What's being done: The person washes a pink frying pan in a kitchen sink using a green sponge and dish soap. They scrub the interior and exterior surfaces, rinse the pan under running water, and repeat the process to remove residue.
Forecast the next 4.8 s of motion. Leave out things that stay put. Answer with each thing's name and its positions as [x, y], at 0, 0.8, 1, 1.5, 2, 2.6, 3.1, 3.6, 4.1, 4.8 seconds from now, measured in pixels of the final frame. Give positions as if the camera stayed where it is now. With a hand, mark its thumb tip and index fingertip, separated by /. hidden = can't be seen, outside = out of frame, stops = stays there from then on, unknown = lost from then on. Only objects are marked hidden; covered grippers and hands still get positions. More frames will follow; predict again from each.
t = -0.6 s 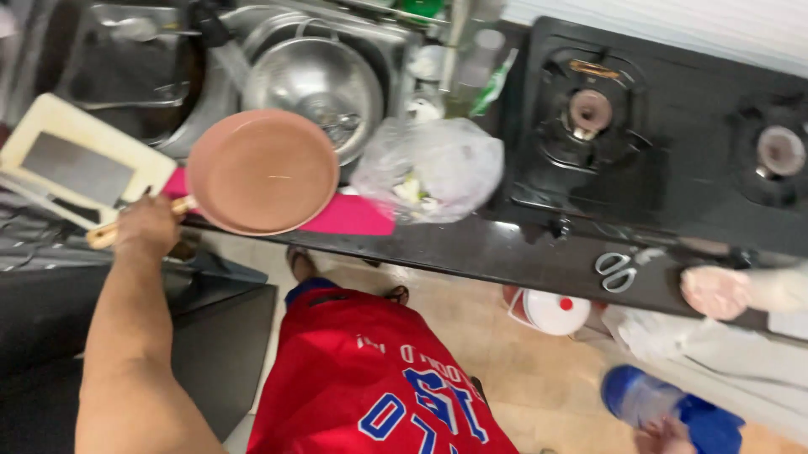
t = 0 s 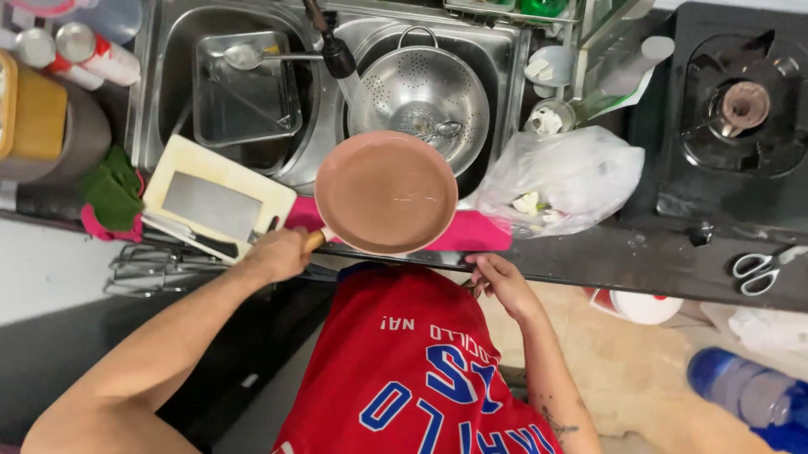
pink frying pan with wooden handle: [386, 193] [380, 131] [381, 109] [380, 125] [385, 116] [410, 102] [414, 107] [422, 124] [422, 129] [393, 111]
left hand: [310, 254]/[300, 242] [315, 212]/[305, 200] [334, 199]/[317, 194] [386, 123]/[373, 92] [441, 128]/[434, 90] [352, 173]/[364, 144] [359, 163]/[356, 160] [361, 83]/[363, 78] [317, 16]/[331, 21] [313, 121]/[308, 144]
right hand: [482, 258]/[471, 261] [401, 175]/[410, 188] [395, 175]/[394, 179] [394, 189]/[393, 188] [396, 182]/[396, 178] [400, 173]/[400, 171] [398, 172]/[398, 169] [410, 183]/[407, 181] [412, 187]/[411, 186] [389, 181]/[389, 183]

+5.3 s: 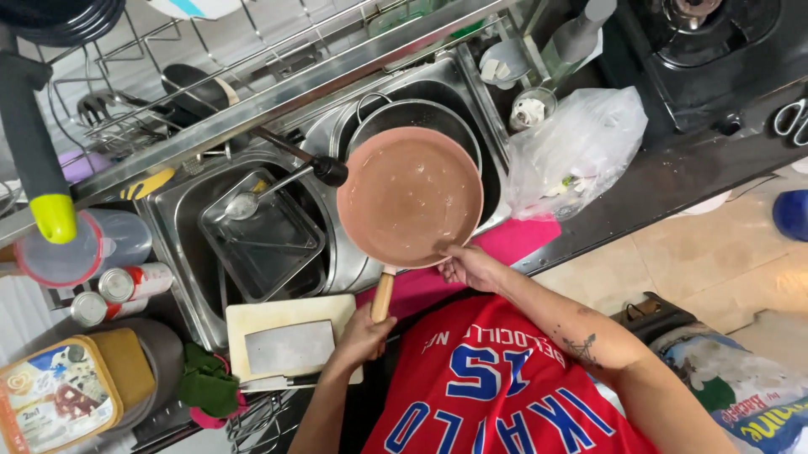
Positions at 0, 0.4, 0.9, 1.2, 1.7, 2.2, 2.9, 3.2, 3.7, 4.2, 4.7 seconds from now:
pink frying pan with wooden handle: [409, 197] [404, 221] [403, 234] [409, 229] [406, 201] [397, 190] [383, 191] [398, 199] [454, 233] [483, 252] [422, 218]
left hand: [395, 316]/[386, 318] [395, 342]/[388, 340] [397, 362]/[393, 358] [405, 357]/[402, 355] [397, 352]/[387, 351] [363, 341]/[352, 341] [356, 332]/[344, 326] [372, 337]/[360, 329] [417, 334]/[398, 338] [419, 335]/[399, 341] [413, 327]/[396, 329]
right hand: [440, 249]/[438, 254] [472, 190]/[464, 204] [457, 202]/[449, 207] [460, 196]/[451, 197] [461, 189]/[449, 193] [456, 212]/[455, 222] [454, 253]/[450, 238] [452, 244]/[451, 222] [481, 193]/[471, 195] [504, 189]/[503, 193] [455, 206]/[461, 213]

